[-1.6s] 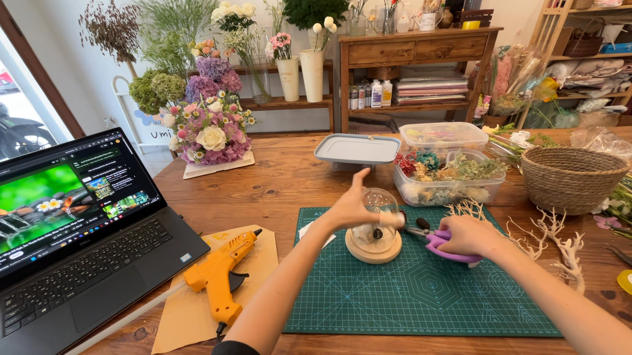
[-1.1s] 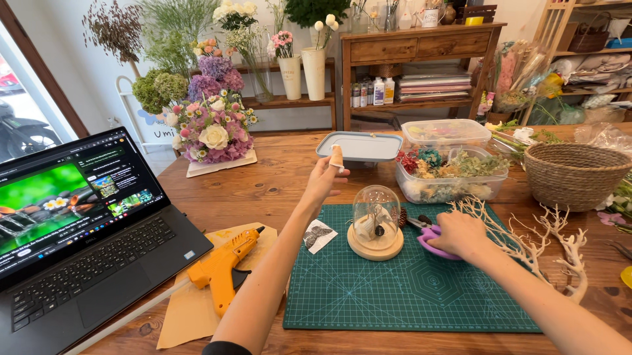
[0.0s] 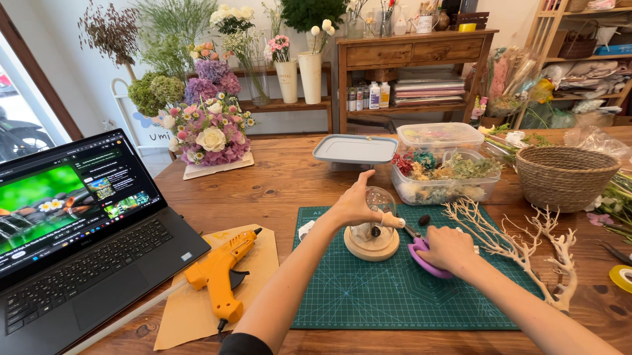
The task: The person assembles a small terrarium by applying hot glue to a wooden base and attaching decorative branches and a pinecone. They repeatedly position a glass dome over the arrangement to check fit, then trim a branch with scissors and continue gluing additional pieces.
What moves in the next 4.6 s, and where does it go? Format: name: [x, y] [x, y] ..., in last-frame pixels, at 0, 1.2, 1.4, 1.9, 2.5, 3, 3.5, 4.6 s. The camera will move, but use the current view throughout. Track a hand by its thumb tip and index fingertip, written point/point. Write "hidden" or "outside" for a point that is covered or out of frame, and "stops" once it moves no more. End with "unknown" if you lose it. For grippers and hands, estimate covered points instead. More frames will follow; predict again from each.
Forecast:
clear glass dome: [374, 213] [298, 180] [298, 180] [294, 186] stops
purple-handled scissors: [420, 245] [431, 257] [431, 257] [431, 257] [428, 250] [428, 245] [554, 230] [547, 230]
left hand: [395, 224]/[375, 171] [321, 179]/[286, 149] [324, 172]/[288, 148] [352, 190]/[353, 197] [330, 163]/[336, 167] [348, 146]/[355, 151] [333, 132]/[343, 139] [323, 144]/[336, 147]
right hand: [417, 254]/[434, 244] [390, 253]/[399, 224] [393, 252]/[400, 223] [392, 253]/[400, 226] [409, 243]/[413, 229] [427, 269]/[429, 235] [556, 241]/[564, 227] [561, 235]/[557, 228]

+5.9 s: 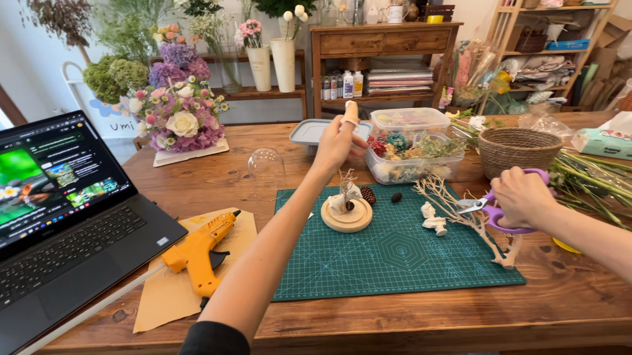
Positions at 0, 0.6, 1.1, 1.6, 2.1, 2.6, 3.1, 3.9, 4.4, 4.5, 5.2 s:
purple-handled scissors: [491, 203] [491, 203] [485, 198] [424, 209] [400, 226] [408, 234] stops
small thin twig: hidden hidden hidden hidden hidden hidden [453, 172] [320, 195] [351, 222] [356, 218] [332, 212]
left hand: [352, 115]/[358, 125] [365, 124]/[370, 135] [368, 124]/[376, 135] [371, 131]/[374, 132] [297, 156]/[304, 157] [306, 134]/[313, 140] [307, 145]/[315, 147] [292, 162]/[310, 167] [295, 175]/[308, 179] [299, 171]/[311, 176] [305, 175]/[318, 180]
right hand: [493, 217]/[506, 191] [504, 210]/[503, 197] [503, 201]/[501, 192] [414, 226]/[438, 216] [384, 241]/[415, 238] [447, 184]/[442, 183] [457, 179]/[456, 176] [325, 198]/[321, 198] [353, 222]/[354, 221] [357, 218]/[362, 214] [335, 217]/[332, 218]

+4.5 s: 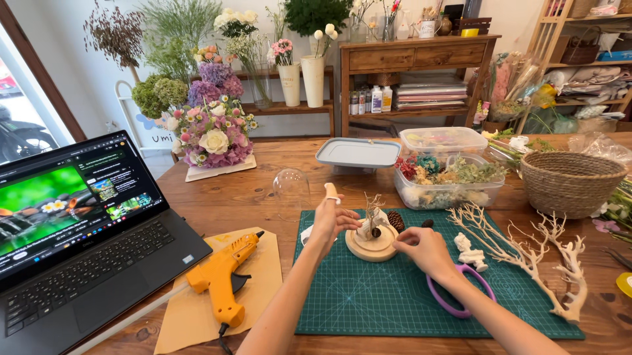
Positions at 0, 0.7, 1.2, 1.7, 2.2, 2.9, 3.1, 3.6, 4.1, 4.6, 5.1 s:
small thin twig: [389, 245] [364, 238] [371, 235] [387, 228] [383, 230] [383, 230] [385, 230] [388, 217] [387, 216] [408, 213] [384, 222]
left hand: [331, 194]/[343, 198] [337, 198]/[350, 203] [341, 195]/[356, 203] [321, 205]/[336, 206] [323, 202]/[338, 204] [309, 193]/[323, 193] [305, 192]/[319, 192] [280, 178]/[295, 178] [266, 180]/[281, 180] [284, 179]/[299, 180] [268, 197]/[280, 200]
right hand: [391, 245]/[395, 241] [368, 244]/[364, 244] [368, 239]/[367, 238] [389, 232]/[392, 228] [382, 234]/[386, 232] [382, 236]/[385, 230] [383, 237]/[387, 230] [390, 222]/[387, 218] [383, 223]/[383, 223] [409, 215]/[410, 218] [391, 223]/[394, 218]

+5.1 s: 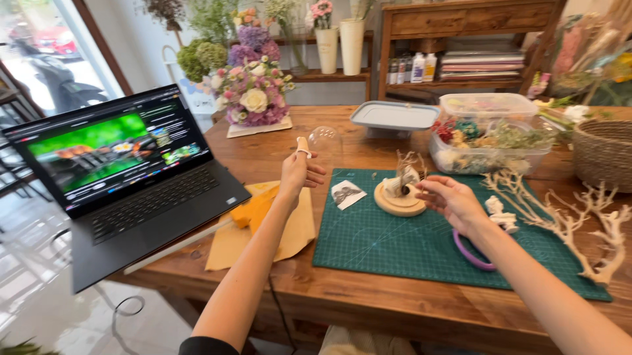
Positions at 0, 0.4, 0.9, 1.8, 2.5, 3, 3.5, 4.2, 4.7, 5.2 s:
orange hot glue gun: [257, 207] [257, 207] [263, 207] [256, 203] [241, 160] [224, 154] [231, 157] [275, 186] [278, 189] [282, 189]
small thin twig: [415, 181] [364, 192] [336, 203] [285, 221] [295, 218] [290, 226] [298, 226] [362, 165] [349, 164] [352, 165]
left hand: [304, 151]/[315, 156] [255, 192]/[240, 195] [256, 196]/[239, 219] [260, 188]/[255, 221] [233, 155]/[260, 155] [205, 143]/[243, 151] [223, 153]/[252, 157] [274, 176]/[293, 189] [282, 178]/[296, 191] [287, 180]/[295, 193]
right hand: [422, 183]/[426, 178] [365, 205]/[368, 197] [305, 213]/[305, 212] [285, 226]/[289, 227] [295, 222]/[299, 225] [290, 235]/[296, 233] [297, 230]/[301, 228] [356, 170]/[359, 170] [344, 171]/[349, 168] [347, 169]/[350, 169]

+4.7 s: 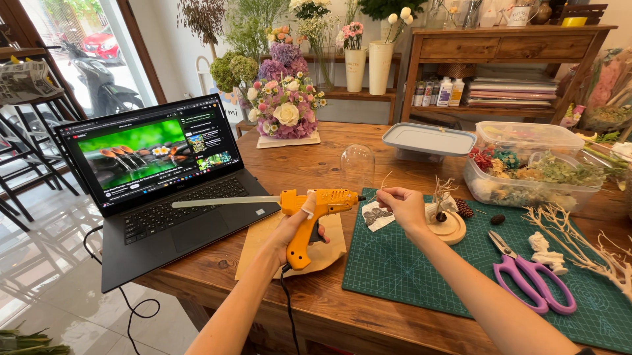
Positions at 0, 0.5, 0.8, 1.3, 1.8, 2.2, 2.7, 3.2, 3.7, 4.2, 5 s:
orange hot glue gun: [314, 206] [317, 206] [317, 207] [316, 206] [315, 207] [301, 206] [293, 210] stops
small thin twig: [381, 185] [384, 187] [384, 186] [383, 186] [383, 186] [421, 173] [472, 202] [458, 204] stops
left hand: [317, 195]/[327, 209] [322, 198]/[327, 211] [323, 197]/[325, 214] [323, 197]/[324, 214] [319, 197]/[323, 213] [298, 198]/[312, 213] [290, 198]/[304, 217] [296, 198]/[308, 219] stops
right hand: [376, 192]/[380, 189] [379, 190]/[381, 190] [379, 190]/[381, 191] [380, 189]/[381, 190] [378, 190]/[379, 191] [421, 180]/[418, 179] [474, 204]/[475, 201] [456, 213]/[457, 209] [455, 215]/[451, 210] stops

